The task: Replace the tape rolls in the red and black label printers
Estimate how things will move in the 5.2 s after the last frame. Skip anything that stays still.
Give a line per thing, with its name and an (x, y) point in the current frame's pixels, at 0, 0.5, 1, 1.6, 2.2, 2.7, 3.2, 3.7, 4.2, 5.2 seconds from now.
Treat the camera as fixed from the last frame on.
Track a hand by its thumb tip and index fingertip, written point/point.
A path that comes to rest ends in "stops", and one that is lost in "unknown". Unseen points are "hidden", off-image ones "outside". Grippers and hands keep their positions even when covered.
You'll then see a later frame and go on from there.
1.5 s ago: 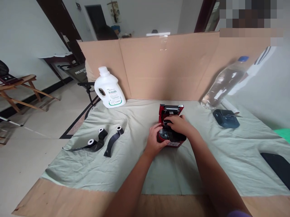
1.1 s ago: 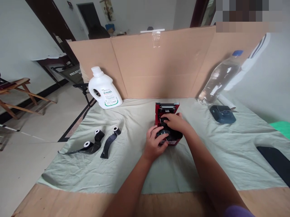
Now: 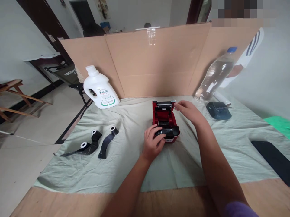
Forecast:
red label printer with black lid: (165, 128) (164, 125) (164, 125) (165, 125) (164, 125) (164, 126) (165, 124) (119, 108) (110, 111) (109, 112)
left hand: (162, 137)/(165, 136) (163, 139)/(167, 138) (162, 135)/(156, 124) (162, 135)/(156, 126) (161, 136)/(155, 124) (161, 135)/(156, 129) (160, 132)/(154, 119) (108, 110)/(108, 102) (100, 114)/(102, 107) (172, 170)/(176, 154)
right hand: (173, 103)/(173, 108) (174, 120)/(172, 110) (174, 123)/(172, 112) (174, 122)/(172, 112) (176, 122)/(173, 114) (175, 124)/(173, 114) (169, 139)/(174, 119) (117, 116)/(118, 100) (108, 117)/(109, 105) (212, 112)/(224, 111)

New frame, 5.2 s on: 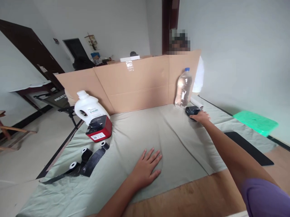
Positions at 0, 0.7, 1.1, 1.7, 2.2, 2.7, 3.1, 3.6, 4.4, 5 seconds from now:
small black label printer: (193, 112) (151, 131) (151, 132) (151, 130) (150, 133) stops
left hand: (160, 172)/(163, 156) (160, 174)/(163, 157) (157, 166)/(161, 159) (156, 162)/(156, 162) (154, 163)/(157, 163) (152, 158)/(155, 159) (145, 142)/(144, 135) (143, 138)/(146, 130) (144, 137)/(146, 132) (147, 134)/(147, 132)
right hand: (189, 115)/(198, 112) (148, 137)/(157, 132) (147, 135)/(158, 127) (147, 139)/(158, 128) (145, 138)/(155, 128) (145, 138)/(156, 128) (155, 132)/(161, 122) (160, 123)/(160, 118) stops

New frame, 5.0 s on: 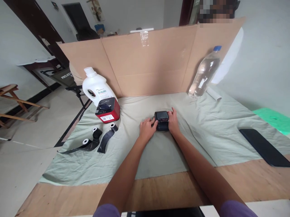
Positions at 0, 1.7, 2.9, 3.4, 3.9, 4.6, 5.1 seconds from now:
black tape roll with white core: (97, 132) (97, 132) (97, 132) (97, 131) (104, 122) (160, 114) (161, 115)
left hand: (157, 121)/(156, 120) (167, 147)/(161, 134) unknown

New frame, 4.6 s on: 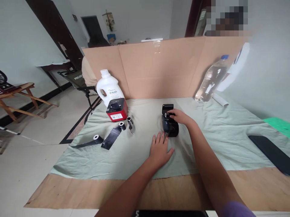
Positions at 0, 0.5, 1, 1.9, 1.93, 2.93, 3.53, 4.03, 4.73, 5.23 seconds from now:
red label printer with black lid: (117, 110) (117, 110) (117, 110) (117, 110) (117, 110) (117, 110) (117, 110) (117, 109) (154, 112) (169, 124)
small black label printer: (170, 124) (170, 124) (170, 122) (170, 123) (170, 123) (214, 111) (219, 113) stops
right hand: (171, 116)/(166, 113) (170, 117)/(167, 114) (170, 111)/(172, 105) (171, 119)/(170, 113) (171, 119)/(170, 114) (208, 112)/(220, 103) (153, 113)/(156, 101) (117, 117)/(120, 107) (156, 120)/(166, 104) (170, 131)/(178, 117)

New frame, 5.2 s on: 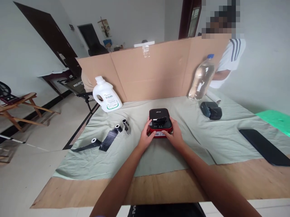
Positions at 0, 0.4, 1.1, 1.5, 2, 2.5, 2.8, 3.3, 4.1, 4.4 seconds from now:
red label printer with black lid: (160, 123) (159, 123) (158, 125) (155, 123) (150, 124) (150, 119) (146, 124) (143, 125) stops
black tape roll with white core: hidden hidden hidden hidden hidden (111, 119) (104, 118) (108, 122) stops
left hand: (156, 130)/(152, 120) (156, 132)/(152, 127) (155, 132)/(152, 126) (155, 133)/(153, 125) (154, 133)/(151, 122) stops
right hand: (162, 129)/(168, 116) (161, 131)/(168, 117) (171, 115)/(168, 107) (160, 109)/(160, 109) (158, 121)/(158, 120) (109, 121)/(108, 115) (104, 120)/(105, 116) (99, 138)/(95, 136) (109, 127)/(103, 124) (119, 128)/(116, 128)

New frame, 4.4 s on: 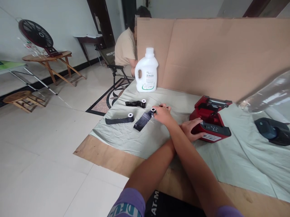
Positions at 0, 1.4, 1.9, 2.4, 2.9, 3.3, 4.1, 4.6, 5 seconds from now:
red label printer with black lid: (210, 123) (273, 130) (273, 130) (273, 130) (273, 130) (273, 130) (273, 130) (246, 127) (233, 126)
black tape roll with white core: (154, 112) (193, 103) (223, 98) (218, 108) (229, 110) (235, 109) (243, 109) (231, 117) (214, 118)
left hand: (206, 134)/(204, 120) (186, 115)/(186, 110) (210, 104)/(209, 97) (214, 114)/(215, 110) (222, 113)/(216, 107) (227, 111)/(218, 107) (235, 110)/(221, 104) (229, 128)/(208, 104) (219, 131)/(205, 111)
right hand: (156, 114)/(152, 112) (196, 98)/(196, 99) (227, 100)/(221, 96) (220, 111)/(214, 105) (233, 115)/(225, 110) (237, 113)/(227, 111) (239, 108)/(232, 110) (225, 116)/(221, 115) (215, 119)/(210, 117)

